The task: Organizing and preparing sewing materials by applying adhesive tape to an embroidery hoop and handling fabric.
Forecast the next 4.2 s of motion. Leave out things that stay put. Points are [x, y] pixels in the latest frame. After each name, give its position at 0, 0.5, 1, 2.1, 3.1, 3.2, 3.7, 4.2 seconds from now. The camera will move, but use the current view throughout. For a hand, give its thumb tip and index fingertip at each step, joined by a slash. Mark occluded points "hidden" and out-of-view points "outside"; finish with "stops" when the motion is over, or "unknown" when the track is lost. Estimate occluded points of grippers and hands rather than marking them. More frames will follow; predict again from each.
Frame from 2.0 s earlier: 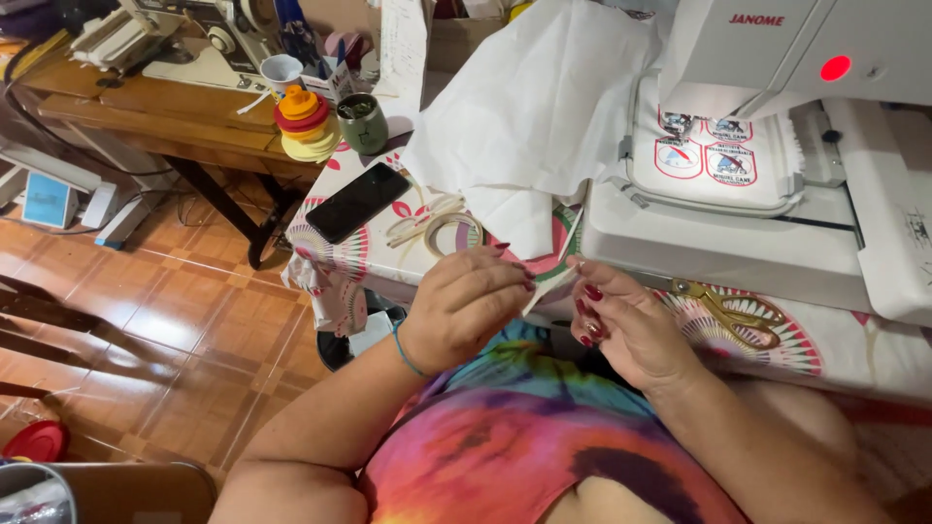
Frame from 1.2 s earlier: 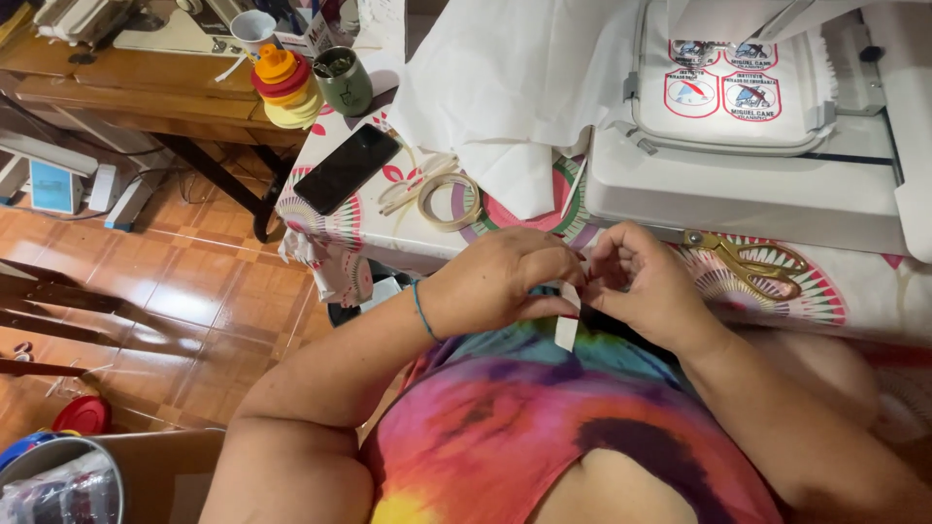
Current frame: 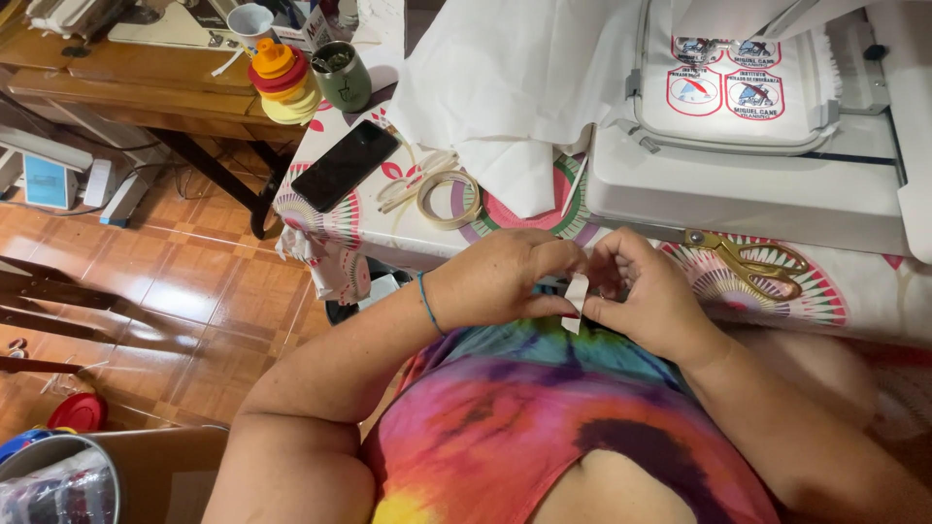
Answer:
strip of masking tape: [575, 303] [574, 303] [590, 282] [609, 279] [598, 287] [591, 298] [599, 309] [594, 292]
left hand: [581, 315]/[578, 270] [580, 313]/[583, 269] [598, 318]/[590, 305] [585, 286]/[599, 299] [574, 281]/[605, 279] [585, 288]/[599, 290] [593, 305]/[596, 298] [590, 302]/[588, 297]
right hand: [575, 305]/[593, 265] [584, 305]/[612, 252] [579, 298]/[611, 251] [585, 290]/[582, 262] [568, 313]/[581, 230] [568, 322]/[574, 238] [584, 311]/[596, 209] [585, 291]/[593, 222]

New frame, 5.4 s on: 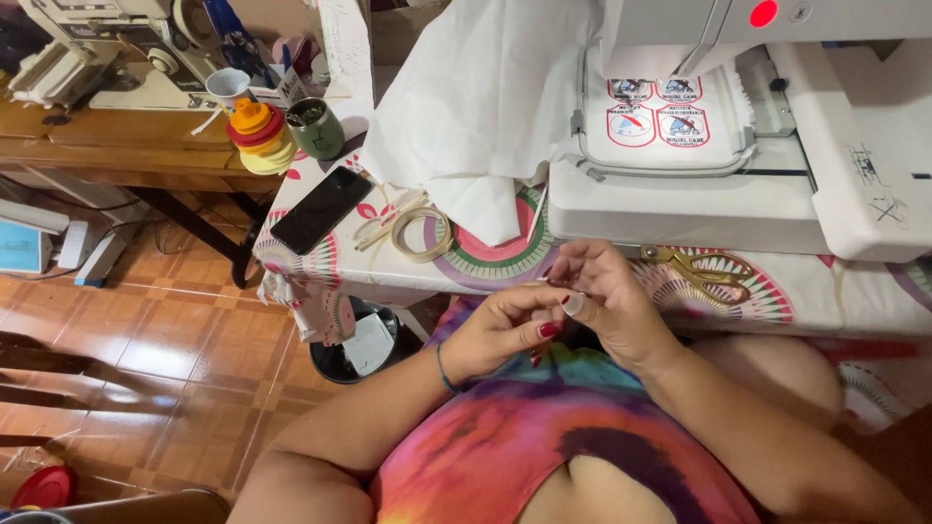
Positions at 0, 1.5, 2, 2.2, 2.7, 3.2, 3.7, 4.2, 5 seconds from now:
roll of masking tape: [422, 233] [422, 233] [422, 233] [422, 233] [422, 233] [422, 233] [422, 233] [424, 233] [513, 321]
strip of masking tape: [574, 304] [561, 300] [562, 302] [562, 301] [559, 300] [556, 327] [553, 315] [561, 309] [557, 336]
left hand: [553, 329]/[575, 296] [555, 300]/[562, 290] [555, 297]/[561, 290] [557, 299]/[561, 288] [565, 309]/[561, 292] [572, 350]/[581, 314] [571, 376]/[591, 327] [435, 259]/[429, 242] [503, 339]/[518, 285]
right hand: [563, 300]/[571, 249] [552, 296]/[556, 281] [549, 298]/[555, 282] [554, 297]/[559, 281] [551, 299]/[560, 279] [543, 319]/[529, 283] [546, 308]/[533, 290] [558, 307]/[549, 290] [548, 335]/[539, 355]

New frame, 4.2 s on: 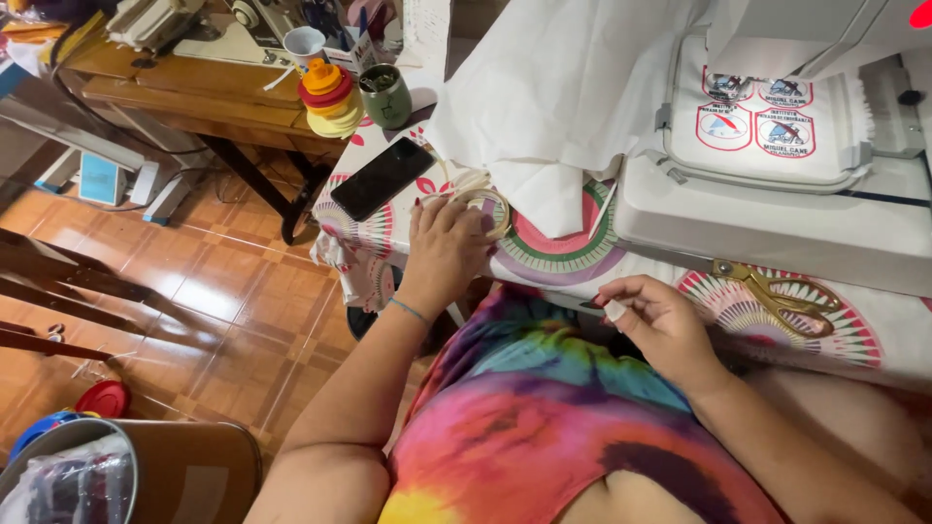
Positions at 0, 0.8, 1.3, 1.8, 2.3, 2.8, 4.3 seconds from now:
roll of masking tape: [482, 214] [572, 316] [591, 333] [611, 359] [616, 331] [642, 316] [644, 356]
strip of masking tape: [615, 310] [613, 338] [626, 355] [625, 328] [636, 330] [684, 329] [637, 407]
left hand: [488, 242]/[484, 223] [558, 334]/[582, 280] [568, 319]/[573, 309] [597, 322]/[601, 323] [591, 316]/[584, 319] [487, 230]/[482, 227] [618, 319]/[594, 334]
right hand: [612, 308]/[604, 289] [604, 336]/[590, 355] [616, 342]/[599, 357] [621, 327]/[590, 292] [629, 327]/[616, 305] [696, 326]/[630, 268] [624, 404]/[652, 346]

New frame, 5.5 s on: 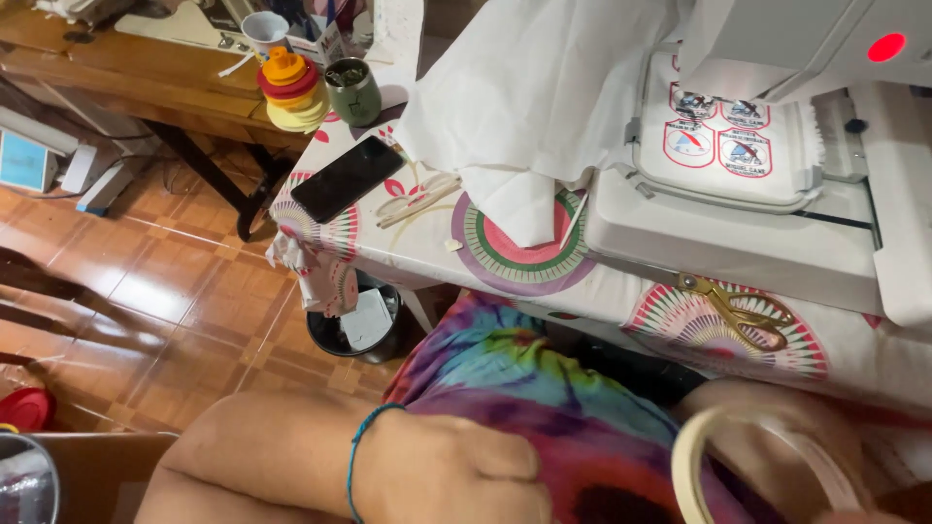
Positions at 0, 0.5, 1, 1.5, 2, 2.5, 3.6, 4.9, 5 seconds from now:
roll of masking tape: [765, 473] [670, 418] [612, 385] [574, 362] [532, 337] [540, 338] [534, 320] [464, 231] [464, 231]
strip of masking tape: hidden hidden hidden [597, 352] [550, 351] [549, 346] [545, 347] [599, 301] [601, 303]

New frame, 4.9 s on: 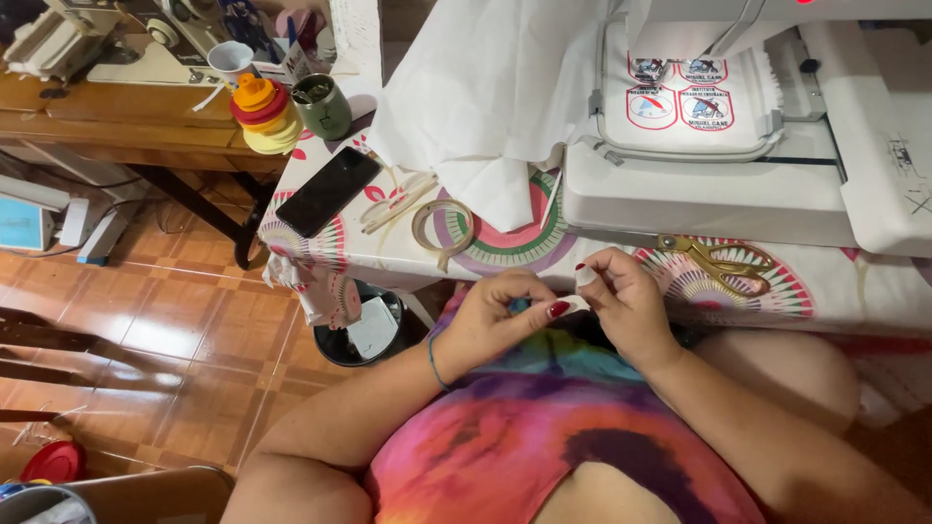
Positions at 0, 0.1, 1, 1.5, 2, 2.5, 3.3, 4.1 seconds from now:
second strip of masking tape: [574, 304] [586, 309] [595, 302] [593, 297] [592, 298] [576, 290] [606, 296] [604, 343]
left hand: [562, 308]/[557, 312] [578, 313]/[570, 318] [591, 305]/[582, 315] [588, 302]/[582, 313] [591, 305]/[582, 315] [586, 298]/[577, 315] [591, 311]/[591, 315] [596, 359]/[613, 331]
right hand: [580, 272]/[582, 273] [580, 274]/[586, 277] [593, 279]/[590, 279] [589, 280]/[588, 282] [592, 285]/[593, 272] [579, 284]/[589, 292] [591, 284]/[637, 246] [587, 324]/[541, 282]

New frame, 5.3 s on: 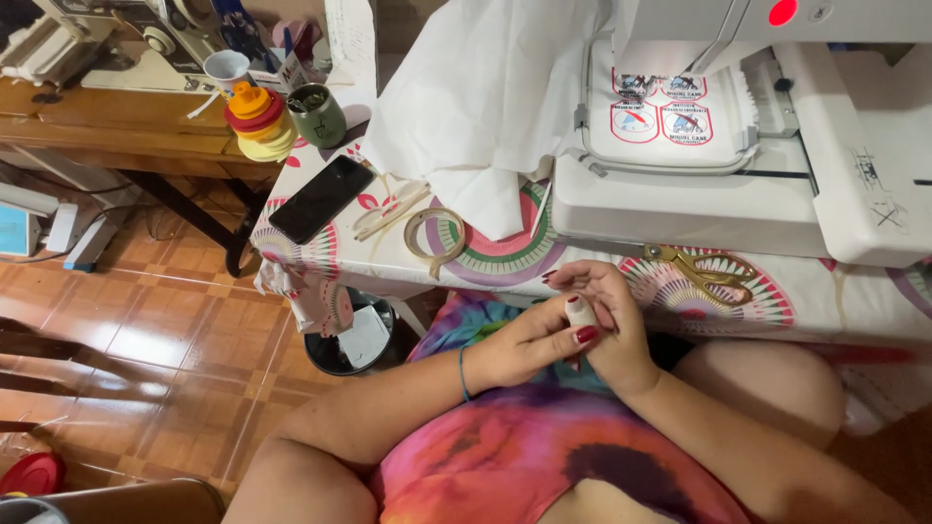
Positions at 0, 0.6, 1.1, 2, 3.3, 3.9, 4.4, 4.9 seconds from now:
roll of masking tape: [434, 236] [434, 236] [434, 236] [434, 236] [524, 324] [581, 312] [576, 331] [581, 321]
second strip of masking tape: [580, 313] [573, 302] [581, 313] [613, 306] [565, 341] [598, 345] [597, 347] [591, 353]
left hand: [590, 323]/[596, 342] [592, 310]/[599, 324] [608, 319]/[606, 344] [596, 347]/[612, 313] [485, 328]/[507, 313] [534, 323]/[528, 314] [517, 310]/[512, 303] [542, 326]/[521, 275]
right hand: [567, 300]/[565, 267] [571, 291]/[566, 265] [564, 310]/[557, 269] [623, 286]/[532, 272] [543, 339]/[541, 321] [581, 329]/[592, 342] [587, 339]/[596, 349] [581, 343]/[587, 342]

